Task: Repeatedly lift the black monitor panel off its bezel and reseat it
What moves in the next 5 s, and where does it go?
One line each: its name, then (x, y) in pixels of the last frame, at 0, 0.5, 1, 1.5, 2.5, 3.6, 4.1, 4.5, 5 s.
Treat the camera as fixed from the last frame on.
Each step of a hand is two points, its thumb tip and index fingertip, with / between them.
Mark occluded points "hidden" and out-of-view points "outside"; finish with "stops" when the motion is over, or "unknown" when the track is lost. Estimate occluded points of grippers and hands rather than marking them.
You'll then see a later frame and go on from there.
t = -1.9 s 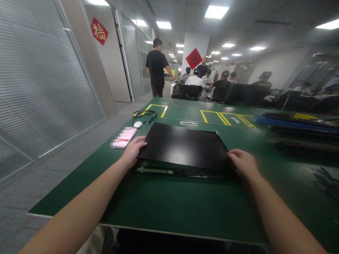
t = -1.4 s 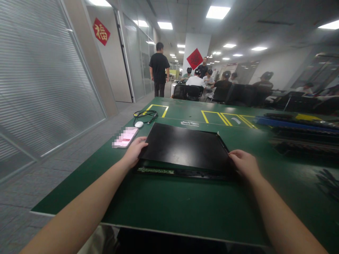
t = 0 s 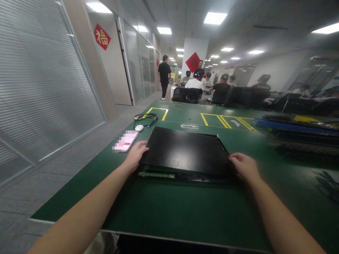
left hand: (150, 148)/(150, 143) (150, 147)/(149, 143) (151, 154)/(150, 150) (151, 148)/(151, 142) (147, 156)/(148, 152) (150, 157)/(150, 152) (149, 156)/(148, 152) (149, 156)/(148, 150) (148, 172)/(157, 162)
right hand: (231, 158)/(229, 159) (230, 158)/(228, 160) (230, 159)/(226, 160) (228, 159)/(224, 159) (229, 161)/(225, 163) (230, 156)/(230, 160) (231, 157)/(229, 160) (231, 157)/(229, 160) (226, 160)/(223, 154)

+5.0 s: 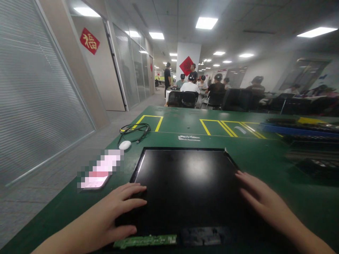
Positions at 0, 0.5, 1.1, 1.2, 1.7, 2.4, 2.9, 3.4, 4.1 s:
left hand: (132, 226)/(148, 204) (133, 223)/(149, 205) (132, 220)/(146, 207) (133, 219)/(146, 205) (131, 194)/(135, 175) (131, 182)/(131, 169) (139, 186)/(133, 170) (131, 184)/(133, 171) (130, 187)/(135, 170)

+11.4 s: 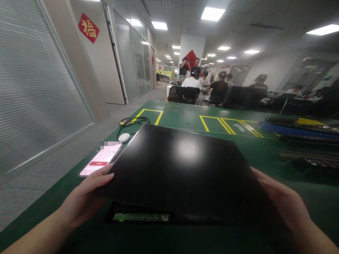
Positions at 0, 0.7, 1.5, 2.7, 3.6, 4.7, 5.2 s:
black monitor panel: (185, 169) (174, 162) (180, 167) (180, 169) (179, 170) (182, 175) (182, 172)
left hand: (117, 169)/(128, 159) (117, 167)/(123, 155) (130, 173)/(136, 162) (133, 177)/(138, 165) (133, 175)/(132, 161) (131, 178)/(135, 168) unknown

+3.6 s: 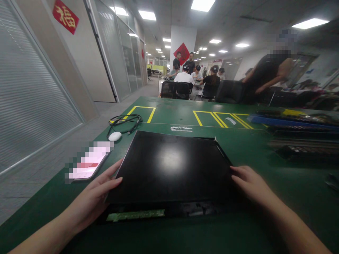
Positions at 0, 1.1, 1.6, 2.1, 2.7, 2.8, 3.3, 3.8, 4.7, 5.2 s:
left hand: (125, 175)/(125, 160) (124, 178)/(127, 167) unknown

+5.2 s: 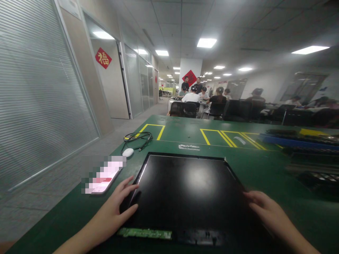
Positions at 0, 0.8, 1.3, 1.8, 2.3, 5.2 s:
left hand: (134, 202)/(140, 187) (122, 221)/(136, 203) (122, 221)/(128, 211) (124, 220)/(131, 217) (127, 203)/(135, 197) unknown

